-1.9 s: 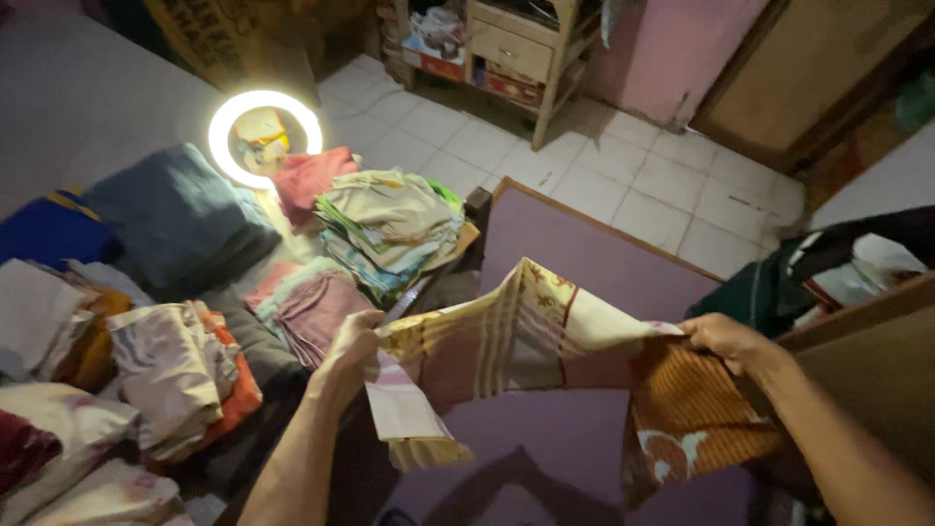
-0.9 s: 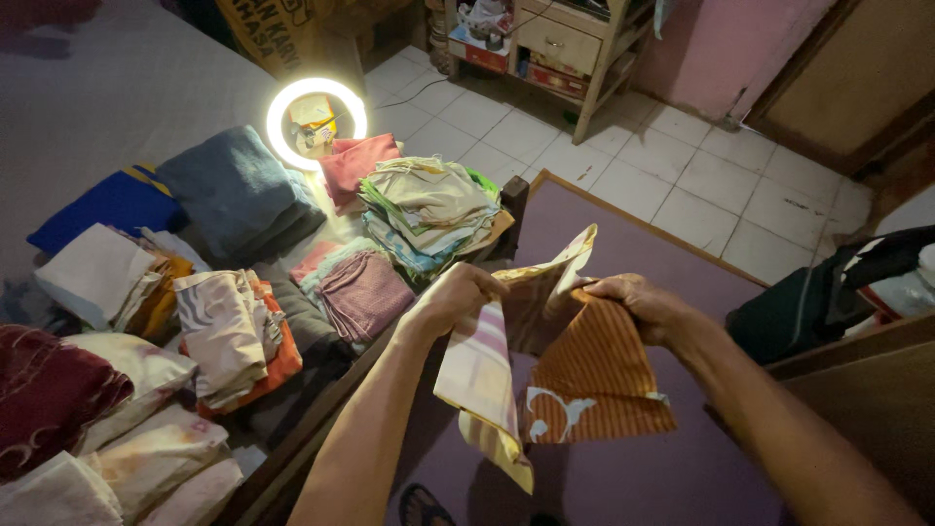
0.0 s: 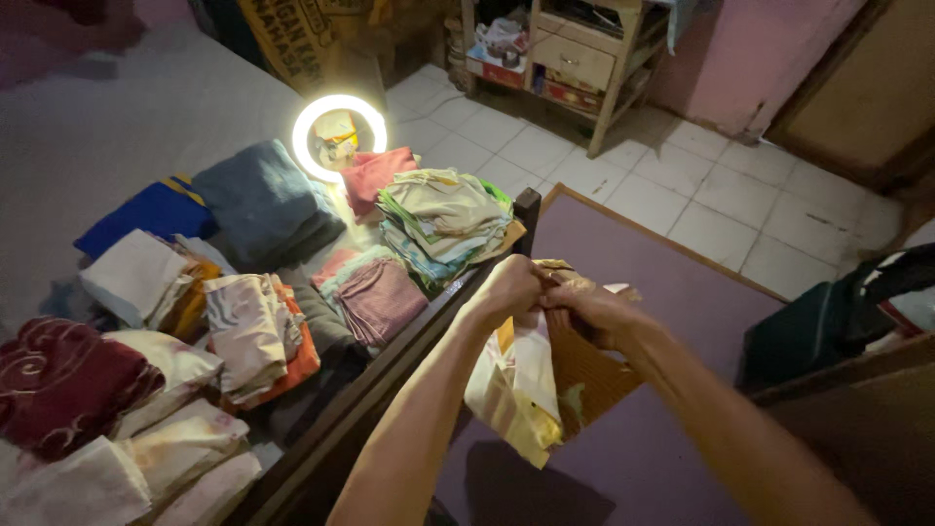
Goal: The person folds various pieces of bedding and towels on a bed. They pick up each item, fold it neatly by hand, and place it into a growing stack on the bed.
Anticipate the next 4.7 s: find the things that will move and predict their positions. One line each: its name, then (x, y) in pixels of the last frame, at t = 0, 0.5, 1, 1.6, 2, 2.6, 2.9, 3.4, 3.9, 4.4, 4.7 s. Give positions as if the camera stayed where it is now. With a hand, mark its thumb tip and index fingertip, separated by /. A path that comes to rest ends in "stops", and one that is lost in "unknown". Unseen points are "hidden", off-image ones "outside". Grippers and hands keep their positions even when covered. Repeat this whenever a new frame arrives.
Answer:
brown and cream striped patterned cloth: (544, 365) (467, 342) (438, 301) (445, 321) (505, 289) (493, 366) (458, 316) (405, 275) (395, 356) (350, 347) (313, 308)
left hand: (545, 284)/(547, 284) (493, 265)/(480, 257) (432, 226)/(428, 226) (416, 251)/(421, 223) (406, 267)/(417, 239) (422, 272)/(448, 233) (393, 273)/(413, 250) (360, 254)/(421, 275) (351, 303)/(350, 296) (289, 295)/(304, 302) (243, 290)/(281, 269)
right hand: (541, 299)/(537, 296) (470, 298)/(456, 288) (500, 279)/(499, 224) (523, 268)/(517, 247) (534, 214)/(517, 218) (483, 291)/(479, 267) (497, 269)/(492, 269) (421, 290)/(387, 273) (388, 299)/(380, 286) (339, 297)/(341, 299) (361, 263)/(364, 274)

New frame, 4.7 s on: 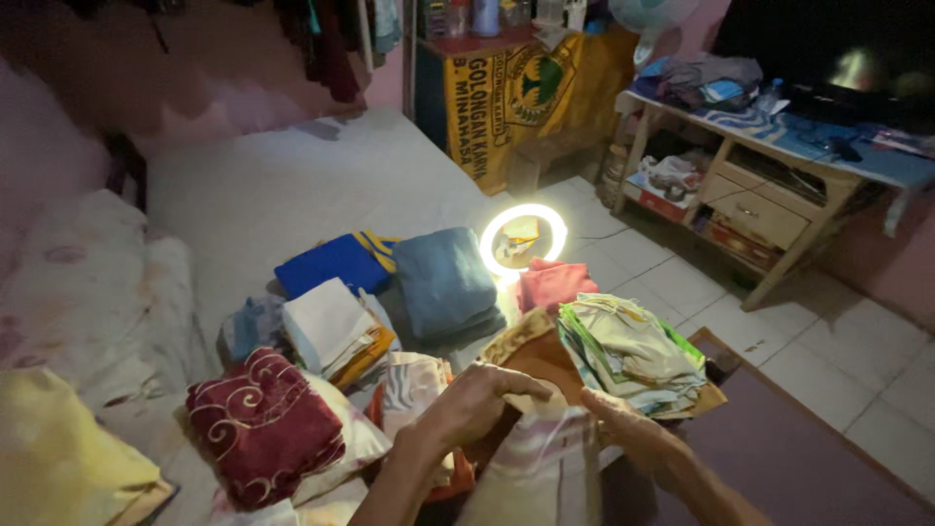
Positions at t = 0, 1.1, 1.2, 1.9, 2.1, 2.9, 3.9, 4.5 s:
brown and cream striped patterned cloth: (541, 431) (531, 403) (527, 401) (509, 395) (528, 414) (500, 406) (457, 357) (254, 295)
left hand: (502, 401)/(546, 392) (443, 395)/(460, 365) (441, 379)/(453, 341) (479, 401)/(463, 347) (503, 372)/(470, 330) (475, 367)/(462, 353) (375, 322)/(356, 316) (266, 315)/(256, 308)
right hand: (589, 392)/(573, 395) (596, 358)/(586, 335) (593, 355)/(582, 336) (570, 362)/(568, 338) (538, 416)/(512, 368) (535, 411)/(513, 398) (487, 304)/(487, 313) (400, 329)/(405, 330)

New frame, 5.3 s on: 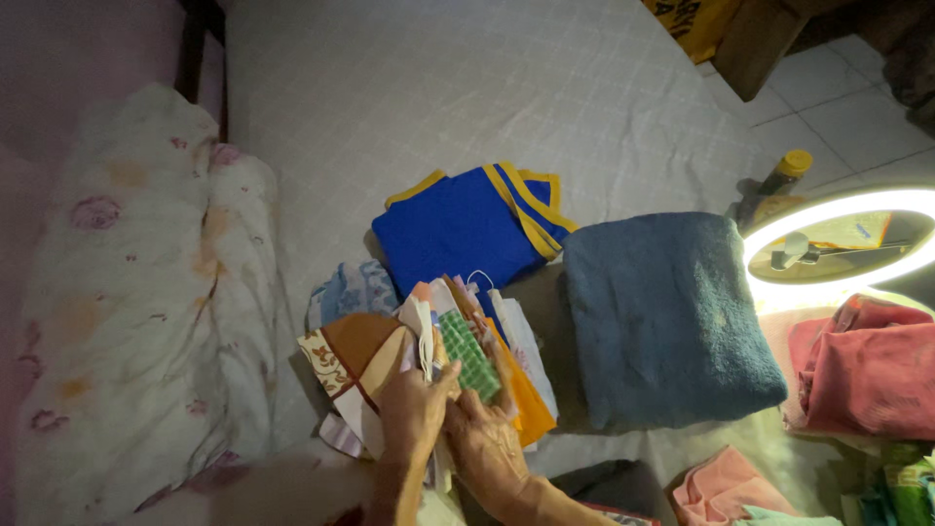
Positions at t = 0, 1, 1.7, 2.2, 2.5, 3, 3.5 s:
brown and cream striped patterned cloth: (358, 373) (350, 370) (332, 362) hidden hidden hidden hidden
bundle of folded white, peach and green checked cloths: (446, 351) (421, 347) (404, 367) (333, 374) (324, 373) (328, 377) (335, 377)
folded brown and cream floral cloth: (494, 365) (472, 354) (462, 364) (446, 374) (446, 360) (439, 363) (455, 367)
left hand: (454, 367)/(434, 394) (452, 372)/(432, 403) (403, 375)/(393, 379) (312, 379)/(297, 373) (306, 376)/(290, 379) (313, 376)/(298, 373) (318, 376)/(303, 377)
right hand: (452, 435)/(442, 409) (447, 421)/(440, 404) (501, 381)/(509, 377) (484, 381)/(491, 352) (452, 414)/(448, 393) (425, 437)/(415, 402) (463, 321)/(466, 308)

